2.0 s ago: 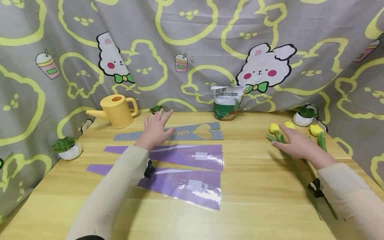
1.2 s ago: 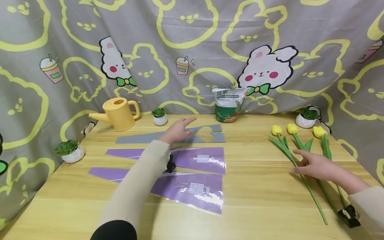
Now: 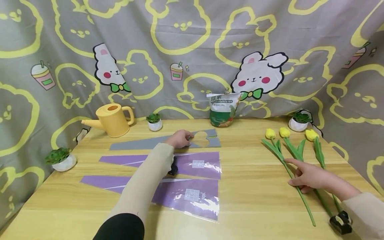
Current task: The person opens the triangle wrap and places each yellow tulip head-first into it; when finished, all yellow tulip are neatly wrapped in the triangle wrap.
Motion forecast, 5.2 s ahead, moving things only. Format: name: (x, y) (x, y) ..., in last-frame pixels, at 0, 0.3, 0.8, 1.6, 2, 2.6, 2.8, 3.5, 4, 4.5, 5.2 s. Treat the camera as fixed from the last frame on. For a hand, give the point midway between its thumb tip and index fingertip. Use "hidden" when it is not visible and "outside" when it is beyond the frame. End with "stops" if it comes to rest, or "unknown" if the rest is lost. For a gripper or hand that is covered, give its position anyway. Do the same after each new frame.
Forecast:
yellow tulip: (288, 169) (288, 169) (288, 168) (286, 162) (285, 155) (286, 130) (286, 129) (271, 126) (259, 127) (242, 130) (231, 132)
right hand: (288, 172) (288, 172) (289, 171) (291, 164) (286, 156) (279, 137) (275, 134) (256, 127) (242, 128) (229, 131) (221, 135)

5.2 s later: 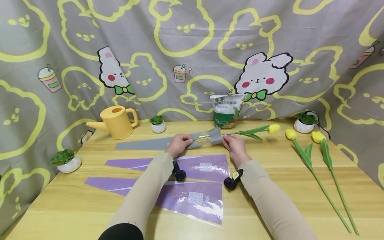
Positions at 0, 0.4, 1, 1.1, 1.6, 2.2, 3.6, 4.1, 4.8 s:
yellow tulip: (235, 134) (232, 135) (230, 139) (229, 138) (231, 139) (231, 139) (224, 139) (218, 141) (208, 141)
right hand: (225, 136) (223, 137) (228, 141) (230, 139) (242, 129) (249, 128) (240, 137) (235, 137) (228, 139)

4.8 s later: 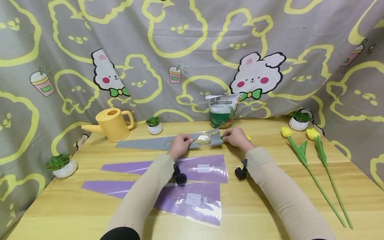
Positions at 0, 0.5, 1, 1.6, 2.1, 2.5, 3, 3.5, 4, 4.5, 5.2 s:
yellow tulip: (205, 141) (203, 142) (203, 143) (202, 144) (202, 144) (202, 144) (202, 143) (194, 142) (188, 142) (183, 141) (180, 142)
right hand: (224, 138) (222, 138) (227, 132) (242, 129) (244, 136) (243, 137) (242, 135) (235, 136) (228, 136) (221, 136) (219, 137)

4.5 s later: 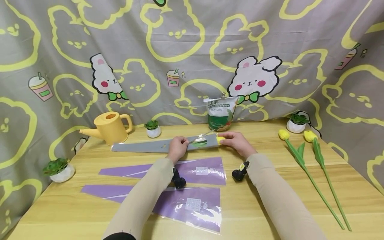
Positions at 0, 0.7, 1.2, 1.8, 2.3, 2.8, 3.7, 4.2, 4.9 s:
yellow tulip: (181, 144) (178, 145) (178, 145) (178, 145) (173, 145) (169, 145) stops
left hand: (188, 143) (189, 143) (189, 144) (189, 144) (188, 144) (188, 143) (187, 143) (189, 139) (201, 166)
right hand: (220, 139) (217, 140) (221, 141) (220, 140) (217, 142) (216, 142) (223, 141) (252, 147) (289, 163)

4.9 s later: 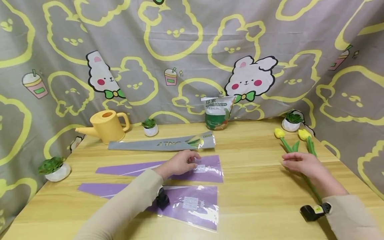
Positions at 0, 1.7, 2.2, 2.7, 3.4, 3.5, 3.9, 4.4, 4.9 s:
yellow tulip: (301, 169) (299, 170) (298, 169) (297, 169) (285, 152) (285, 151) (283, 149) (272, 150) (257, 150)
right hand: (284, 161) (308, 184) unknown

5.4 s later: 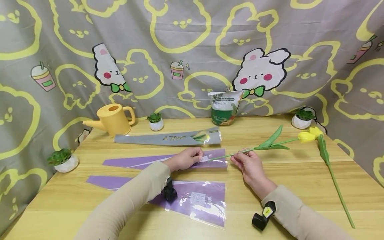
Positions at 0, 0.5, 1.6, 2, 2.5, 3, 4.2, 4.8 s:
yellow tulip: (253, 149) (244, 152) (238, 153) (227, 156) stops
right hand: (238, 155) (226, 157) (224, 160) (229, 155) (244, 135) (246, 138) (247, 154) (245, 156)

